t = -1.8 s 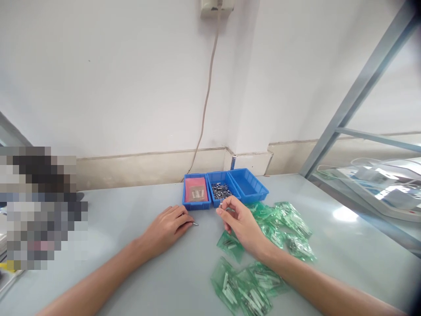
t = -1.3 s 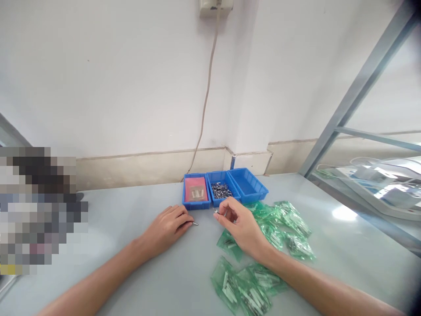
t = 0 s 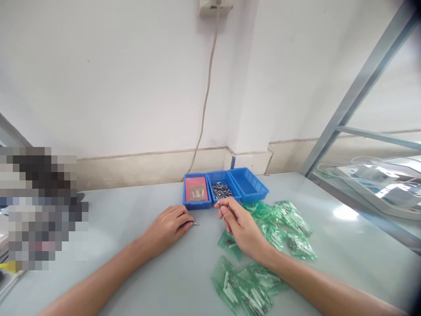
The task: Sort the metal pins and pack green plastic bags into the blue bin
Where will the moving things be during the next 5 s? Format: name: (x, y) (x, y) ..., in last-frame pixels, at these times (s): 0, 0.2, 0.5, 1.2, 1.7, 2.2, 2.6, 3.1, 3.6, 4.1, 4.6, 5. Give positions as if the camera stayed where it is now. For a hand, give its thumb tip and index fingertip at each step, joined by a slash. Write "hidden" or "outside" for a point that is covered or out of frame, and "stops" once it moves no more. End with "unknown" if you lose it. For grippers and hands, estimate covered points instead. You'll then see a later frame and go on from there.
small silver metal pin: (218, 204) (219, 205) (221, 205) (220, 211) (220, 210) (215, 202) (213, 203) (213, 205) (213, 208) (218, 203) (219, 205) (217, 213)
right hand: (223, 205)/(217, 208) (223, 205)/(219, 206) (221, 207)/(220, 209) (217, 211)/(223, 213) (218, 210)/(218, 212) (223, 206)/(217, 213) (220, 208)/(216, 210) (219, 210)/(218, 209) (219, 210)/(218, 211) (225, 205)/(217, 210) (222, 206)/(221, 208) (218, 212)/(222, 215)

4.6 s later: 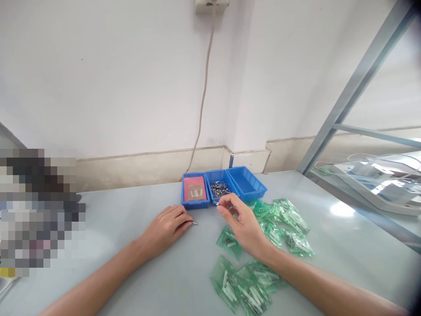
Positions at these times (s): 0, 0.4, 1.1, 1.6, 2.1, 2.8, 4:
small silver metal pin: (217, 205) (215, 213) (214, 204) (216, 203) (223, 200) (208, 229) (217, 214)
right hand: (220, 205)/(219, 207) (216, 211)/(220, 214) (216, 205)/(212, 215) (218, 204)/(216, 207) (221, 199)/(225, 211) (207, 231)/(206, 234) (219, 214)/(222, 217)

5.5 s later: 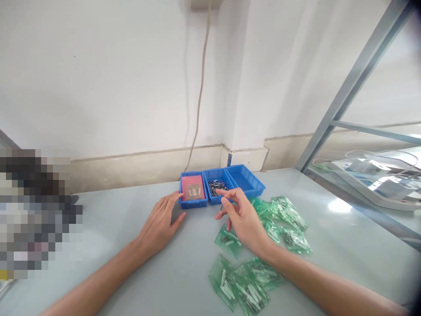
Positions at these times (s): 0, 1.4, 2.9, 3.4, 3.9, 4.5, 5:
small silver metal pin: (222, 197) (219, 206) (217, 204) (216, 205) (214, 201) (212, 205) (217, 202)
left hand: (182, 212)/(184, 195) (185, 217)/(192, 199) (187, 220)/(194, 203) unknown
right hand: (223, 196)/(227, 203) (219, 200)/(222, 205) (217, 203)/(216, 207) (219, 204)/(215, 206) (220, 205)/(213, 196) (215, 209)/(217, 211) (222, 202)/(216, 205)

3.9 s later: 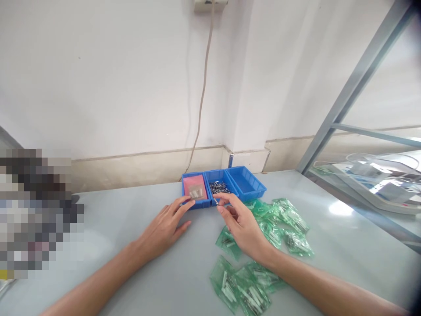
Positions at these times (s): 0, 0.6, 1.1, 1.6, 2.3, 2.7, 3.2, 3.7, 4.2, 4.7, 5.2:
small silver metal pin: (216, 202) (213, 206) (218, 203) (218, 210) (213, 204) (219, 202) (218, 203) (213, 210) (216, 211) (214, 203) (217, 201)
right hand: (221, 205)/(214, 197) (216, 209)/(218, 212) (223, 203)/(218, 206) (217, 209)/(221, 211) (218, 206)/(217, 212) (223, 201)/(218, 206) (219, 205)/(219, 206) (216, 211)/(222, 214) (215, 211)/(219, 212) (219, 207)/(211, 211) (221, 204)/(215, 208)

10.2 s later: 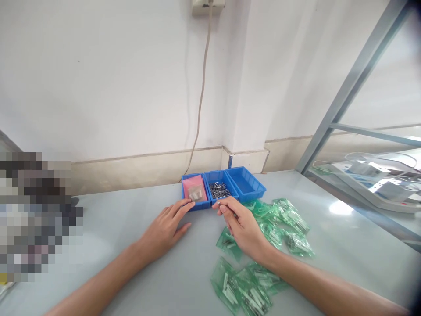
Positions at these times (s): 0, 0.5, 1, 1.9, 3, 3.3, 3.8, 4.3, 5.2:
right hand: (222, 205)/(216, 209) (221, 207)/(216, 207) (218, 211)/(219, 212) (226, 202)/(223, 215) (222, 206)/(217, 212) (225, 203)/(219, 211) (219, 208)/(223, 212) (218, 209)/(223, 214) (222, 205)/(220, 208)

